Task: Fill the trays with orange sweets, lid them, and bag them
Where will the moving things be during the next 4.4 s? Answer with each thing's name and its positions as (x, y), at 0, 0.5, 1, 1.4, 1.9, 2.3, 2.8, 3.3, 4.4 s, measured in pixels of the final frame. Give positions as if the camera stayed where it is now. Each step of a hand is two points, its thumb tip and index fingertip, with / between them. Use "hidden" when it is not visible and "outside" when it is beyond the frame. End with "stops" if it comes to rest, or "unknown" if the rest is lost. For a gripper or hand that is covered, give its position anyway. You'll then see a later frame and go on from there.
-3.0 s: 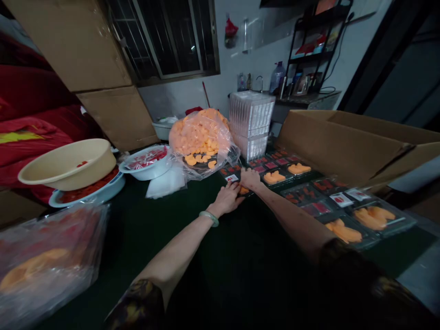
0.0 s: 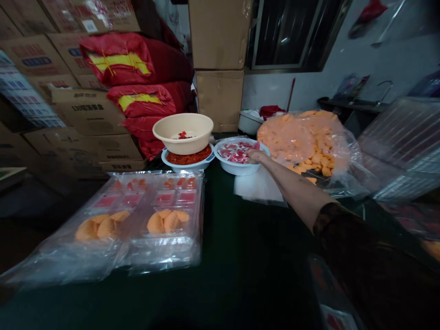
small white and red sachet: hidden (251, 153) (258, 153) outside (383, 329) outside outside outside outside

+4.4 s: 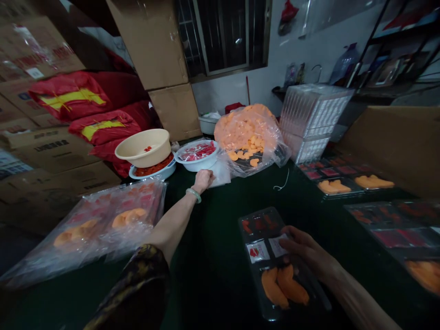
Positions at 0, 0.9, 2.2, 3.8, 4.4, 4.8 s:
black tray of orange sweets with white sachets: (276, 261) outside outside (280, 313) (282, 308) (249, 260)
small white and red sachet: (279, 246) (302, 316) outside (292, 303) (291, 299) (262, 259)
clear plastic bag: (217, 174) (247, 213) (261, 265) (247, 224) (250, 243) (242, 241)
left hand: (216, 178)/(213, 177) (263, 247)/(255, 247) (266, 264)/(263, 272) (241, 306)/(248, 306) (246, 300)/(255, 308) (240, 318)/(245, 321)
right hand: (280, 238)/(282, 236) (302, 313)/(292, 289) outside/(331, 289) (254, 197)/(260, 187) outside (260, 324)/(262, 292)

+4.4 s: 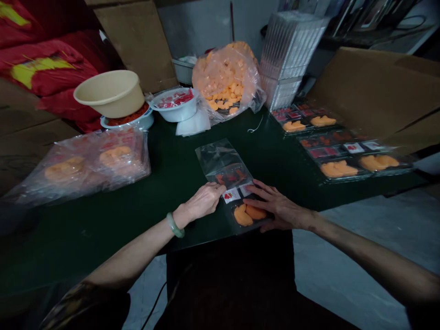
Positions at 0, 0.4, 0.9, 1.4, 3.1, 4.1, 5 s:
black tray of orange sweets with white sachets: (241, 197) (222, 178) (213, 177) (207, 177) hidden (112, 144) (112, 144)
small white and red sachet: (246, 190) (230, 174) (221, 174) (215, 170) hidden (117, 135) (117, 135)
black tray of orange sweets with red sachets: (328, 157) (328, 157) (328, 157) (328, 157) (328, 154) (238, 175) (241, 177)
clear plastic bag: (223, 167) (217, 167) (211, 172) (207, 175) hidden (112, 143) (112, 143)
left hand: (217, 194)/(223, 198) (213, 203)/(217, 205) (195, 211)/(201, 212) (195, 224)/(199, 220) (192, 148)/(196, 138) (235, 189)/(237, 174) (198, 126)/(194, 129)
right hand: (262, 233)/(246, 205) (227, 206)/(229, 192) (222, 205)/(220, 198) (209, 200)/(212, 198) (331, 152)/(333, 145) (243, 161)/(248, 166) (243, 156)/(246, 163)

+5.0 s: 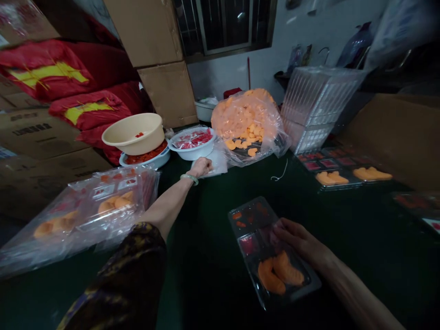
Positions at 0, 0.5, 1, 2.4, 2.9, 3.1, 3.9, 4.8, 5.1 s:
black tray of orange sweets with red sachets: (269, 251) (274, 319) outside (285, 322) (255, 318) (257, 315) (254, 303) (215, 240) (201, 245)
clear plastic bag: (214, 163) (229, 201) hidden (243, 244) (219, 242) (220, 237) (234, 238) (214, 232) (201, 241)
left hand: (215, 169)/(210, 173) (243, 230)/(237, 236) unknown
right hand: (275, 229)/(278, 235) (275, 279)/(262, 252) (307, 322)/(287, 263) (306, 297)/(298, 260) (247, 268)/(240, 248) (228, 224)/(229, 225) outside/(261, 326) (229, 275)/(236, 272) (219, 268)/(227, 268)

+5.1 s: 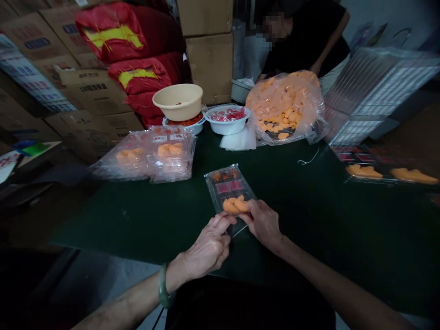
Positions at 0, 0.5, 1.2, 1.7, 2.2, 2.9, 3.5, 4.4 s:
black tray of orange sweets with red sachets: (230, 192) (233, 197) (95, 126) (121, 149) (134, 145) stops
clear plastic bag: (229, 190) (231, 195) (94, 123) (121, 149) (134, 145) stops
clear plastic bag: hidden hidden hidden hidden hidden (240, 140) (244, 139) (266, 187)
left hand: (229, 246)/(228, 254) (235, 205)/(227, 203) (92, 141)/(89, 126) (112, 155)/(118, 148) (196, 148)/(197, 148) (239, 139)/(233, 141) (243, 142)/(234, 149) (258, 206)/(244, 208)
right hand: (241, 211)/(247, 213) (248, 219)/(245, 226) (203, 182)/(203, 168) (175, 168)/(183, 148) (242, 205)/(237, 194) (289, 216)/(280, 211) (288, 215)/(279, 209) outside

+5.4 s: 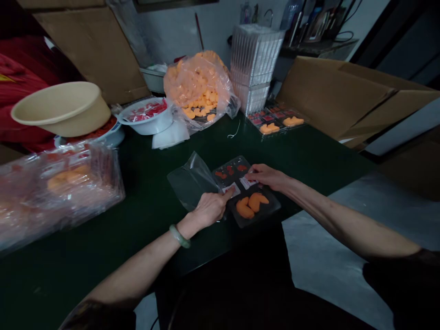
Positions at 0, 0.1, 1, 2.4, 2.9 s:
black tray of orange sweets with white sachets: (244, 191) (245, 190) (246, 219) (250, 220) (258, 220)
clear plastic bag: (194, 183) (195, 183) (179, 174) (202, 175) (199, 184)
left hand: (221, 205)/(232, 187) (221, 205)/(233, 188) (195, 182)/(191, 189) (231, 175)/(228, 178) (243, 182)/(243, 186)
right hand: (244, 177)/(249, 176) (243, 179)/(249, 175) (246, 201)/(237, 186) (247, 202)/(243, 177) (254, 203)/(246, 173)

